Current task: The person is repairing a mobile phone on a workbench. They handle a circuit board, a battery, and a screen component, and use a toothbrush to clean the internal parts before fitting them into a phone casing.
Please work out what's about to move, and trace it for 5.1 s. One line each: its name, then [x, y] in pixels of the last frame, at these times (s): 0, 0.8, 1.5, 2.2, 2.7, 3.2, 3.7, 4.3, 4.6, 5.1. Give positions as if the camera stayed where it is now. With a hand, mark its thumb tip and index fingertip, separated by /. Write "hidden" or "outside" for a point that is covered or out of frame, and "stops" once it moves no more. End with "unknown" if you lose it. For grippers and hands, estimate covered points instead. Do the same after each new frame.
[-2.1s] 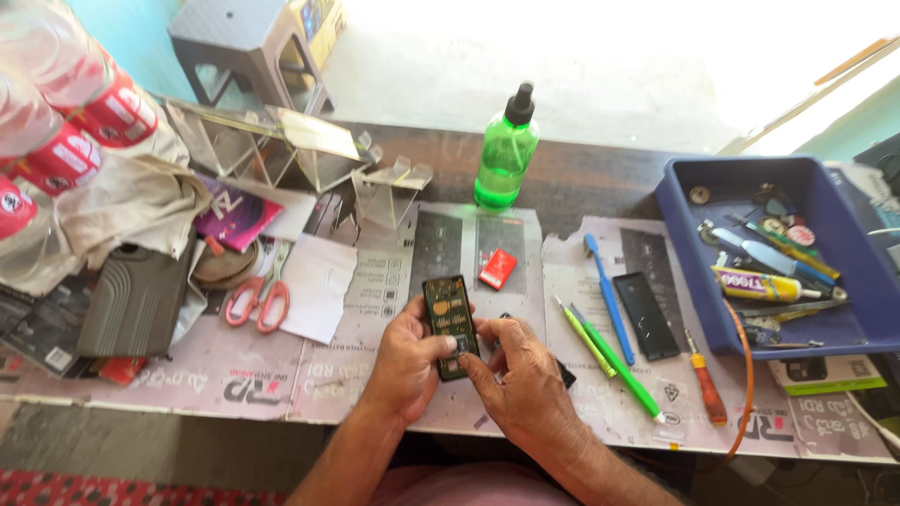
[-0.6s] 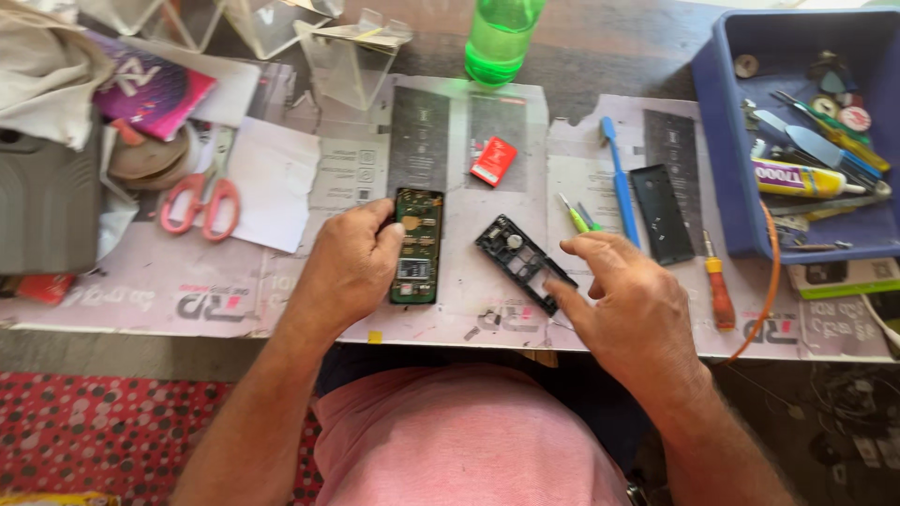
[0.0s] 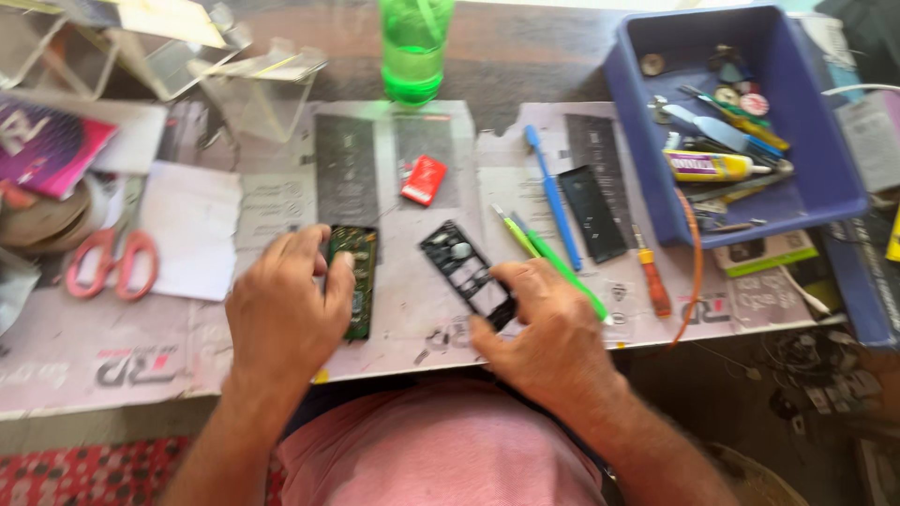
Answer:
black plastic phone casing frame: [468, 275] [452, 285] [451, 293] [452, 301] [479, 323] [479, 326] [475, 315] [487, 330] [487, 330] [464, 316]
blue toothbrush: [553, 194] [553, 194] [567, 154] [561, 260] [543, 254] [538, 265] [571, 266] [558, 287] [550, 285] [552, 279]
left hand: [345, 261]/[329, 237] [421, 248]/[480, 244] [411, 249]/[476, 239] [404, 254]/[475, 241] [451, 295]/[496, 310] [463, 307]/[505, 311] [473, 314]/[501, 301] [516, 353]/[513, 304] [515, 352]/[510, 313] [465, 299]/[483, 255]
right hand: [476, 320]/[496, 272] [579, 294]/[585, 262] [563, 174]/[567, 147] [569, 276]/[560, 239] [530, 277]/[510, 281] [519, 290]/[511, 298] [558, 271]/[555, 243] [531, 306]/[522, 313] [519, 311]/[519, 316] [541, 297]/[541, 242]

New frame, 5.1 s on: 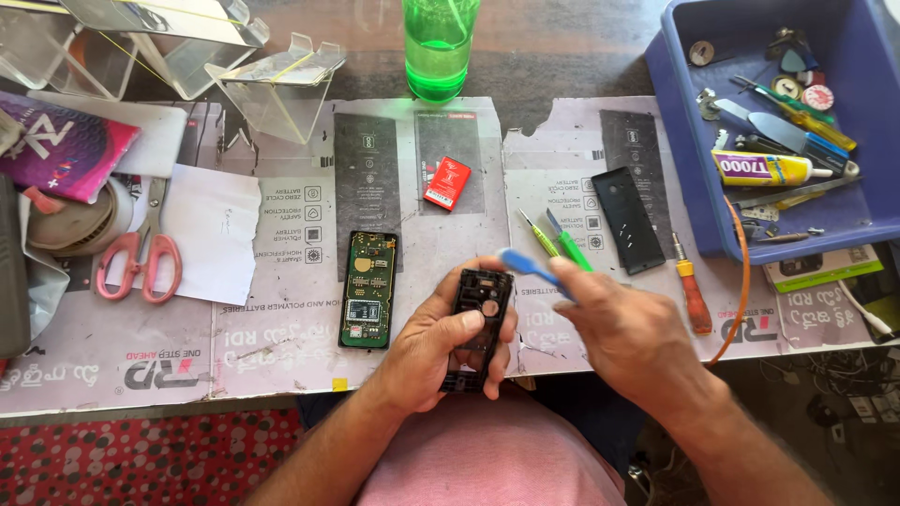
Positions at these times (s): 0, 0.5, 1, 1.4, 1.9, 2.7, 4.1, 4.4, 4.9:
black plastic phone casing frame: [475, 330] [461, 330] [465, 335] [467, 324] [462, 317] [470, 324] [482, 333] [488, 334] [487, 339]
blue toothbrush: [571, 290] [554, 286] [533, 287] [529, 319] [534, 366] [571, 314] [538, 261] [539, 267] [543, 267]
left hand: [476, 313]/[498, 265] [420, 277]/[488, 261] [420, 280]/[496, 264] [400, 276]/[493, 256] [392, 276]/[488, 253] [409, 285]/[495, 256] [500, 323]/[509, 290] [501, 317]/[511, 304] [494, 312]/[509, 306]
right hand: [558, 311]/[559, 255] [555, 301]/[541, 260] [536, 303]/[520, 262] [548, 326]/[513, 296] [555, 383]/[507, 349] [586, 327]/[555, 293] [511, 287]/[513, 266] [511, 285]/[513, 285] [520, 298]/[511, 287]

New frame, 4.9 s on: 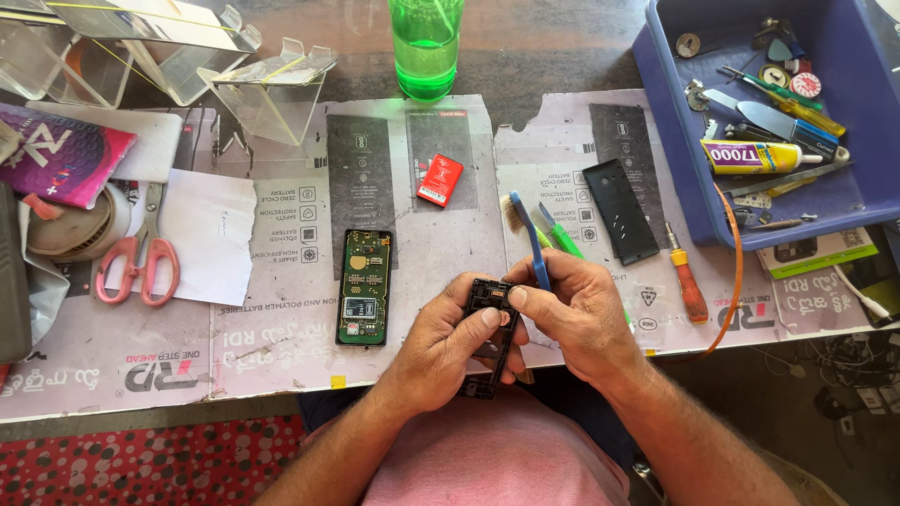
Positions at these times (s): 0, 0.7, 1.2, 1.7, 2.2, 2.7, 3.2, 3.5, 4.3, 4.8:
black plastic phone casing frame: [487, 337] [493, 353] [494, 353] [496, 355] [497, 356] [494, 360] [493, 363] [491, 368] stops
blue toothbrush: [540, 264] [551, 295] [544, 298] [549, 303] [554, 305] [552, 311] [547, 315] [551, 318] stops
left hand: [493, 310]/[508, 304] [490, 310]/[505, 313] [492, 316]/[500, 318] [495, 315]/[500, 319] [487, 331]/[501, 319] [494, 323]/[498, 316] [492, 318]/[495, 322] [497, 321]/[494, 327] [485, 325]/[492, 324] [476, 335]/[488, 318]
right hand: [518, 295]/[509, 285] [520, 316]/[515, 303] [519, 317]/[513, 310] [516, 318]/[512, 313] [516, 319]/[515, 317] [514, 319]/[515, 322] [514, 334]/[509, 322] [514, 328]/[512, 324] stops

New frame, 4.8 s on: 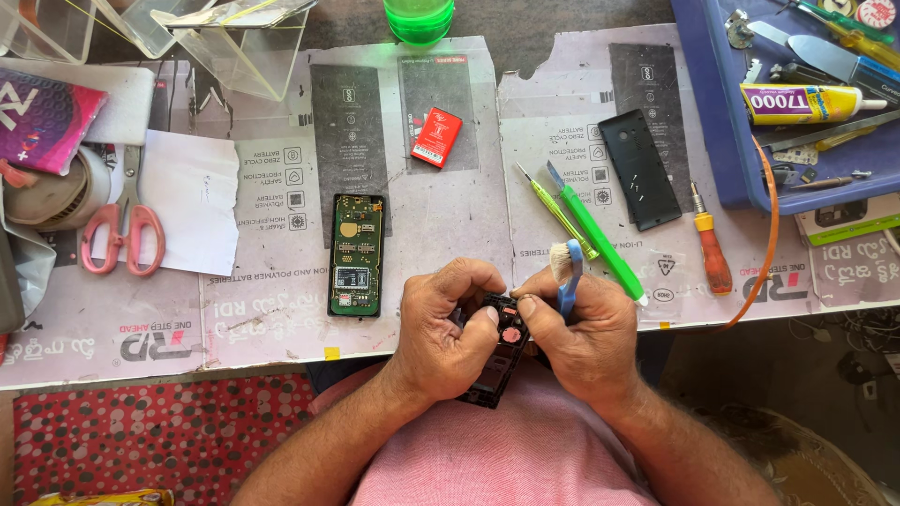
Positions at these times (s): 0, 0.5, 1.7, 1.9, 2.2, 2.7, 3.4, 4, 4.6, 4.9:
black plastic phone casing frame: [498, 351] [499, 352] [502, 346] [503, 344] [506, 338] [503, 321] [483, 312] [487, 314] [499, 313] [495, 312]
blue toothbrush: [567, 297] [562, 294] [582, 313] [583, 307] [593, 297] [586, 280] [582, 277] [551, 272] stops
left hand: [482, 311]/[495, 293] [490, 306]/[498, 290] [492, 302]/[498, 281] [492, 301]/[498, 280] [498, 308]/[501, 284] [510, 309]/[514, 293] [488, 289]/[490, 269] [493, 305]/[493, 278] [510, 314]/[508, 288] [497, 305]/[500, 278]
right hand: [528, 301]/[519, 305] [518, 307]/[518, 294] [525, 314]/[542, 279] [525, 313]/[541, 281] [532, 313]/[547, 281] [527, 300]/[544, 273] [582, 310]/[595, 272] [518, 308]/[534, 254] [524, 305]/[530, 267] [523, 297]/[528, 248]

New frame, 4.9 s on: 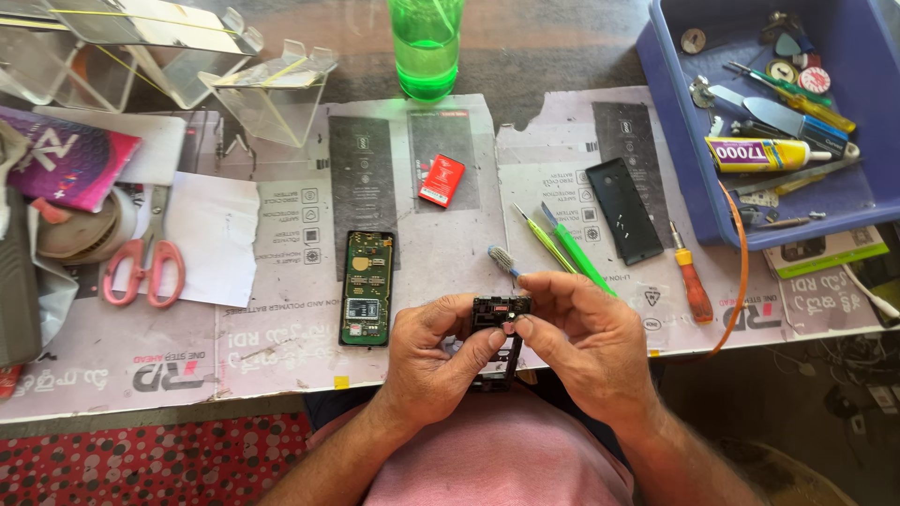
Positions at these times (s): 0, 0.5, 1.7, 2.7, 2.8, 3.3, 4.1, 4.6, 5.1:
phone body with green circuit board: [368, 288] [368, 288] [371, 276] [418, 320] [421, 319] [421, 322] stops
black plastic phone casing frame: [498, 342] [515, 327] [495, 311] [506, 289] [506, 291] [481, 303] [469, 301] [443, 317] [436, 318]
left hand: [500, 334]/[502, 310] [483, 327]/[472, 300] [398, 286]/[352, 248] [365, 269]/[433, 268] [369, 268]/[436, 269] [368, 278]/[433, 266] [381, 281]/[432, 269] [390, 291]/[437, 266] [392, 305]/[436, 268]
right hand: [523, 327]/[525, 283] [528, 333]/[518, 322] [509, 308]/[490, 293] [537, 269]/[488, 259] [534, 271]/[487, 257] [496, 290]/[463, 266] [474, 294]/[459, 265] [447, 328]/[447, 270] [438, 343]/[438, 277]

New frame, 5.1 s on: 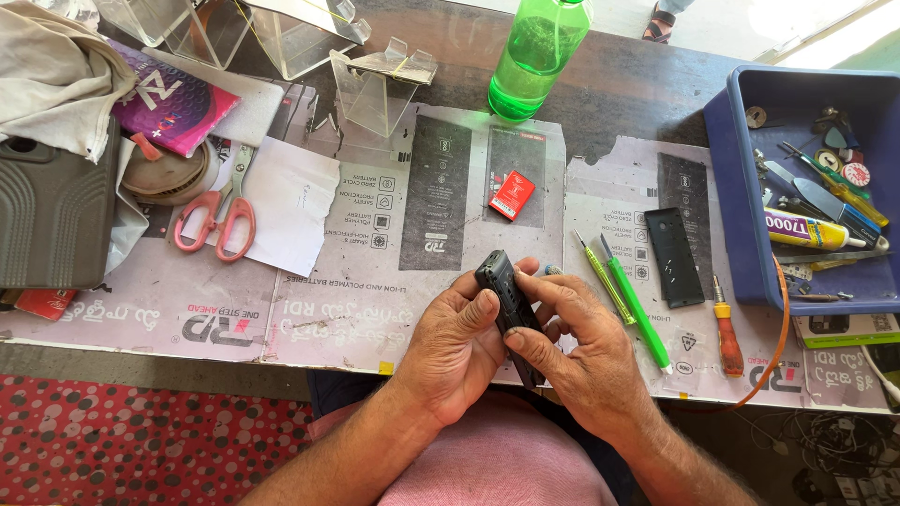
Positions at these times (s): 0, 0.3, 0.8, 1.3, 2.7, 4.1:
phone body with green circuit board: [503, 320] [505, 319] [508, 315] [505, 294] [522, 346] [528, 325]
black plastic phone casing frame: [513, 316] [515, 316] [515, 312] [516, 294] [523, 349] [528, 325]
left hand: [484, 295]/[516, 270] [484, 293]/[519, 267] [490, 301]/[519, 265] [481, 285]/[513, 256] [508, 307]/[508, 305] [528, 322]/[529, 305]
right hand: [510, 341]/[517, 279] [511, 340]/[522, 275] [512, 334]/[524, 276] [499, 331]/[516, 271] [562, 370]/[543, 348] [540, 370]/[530, 356]

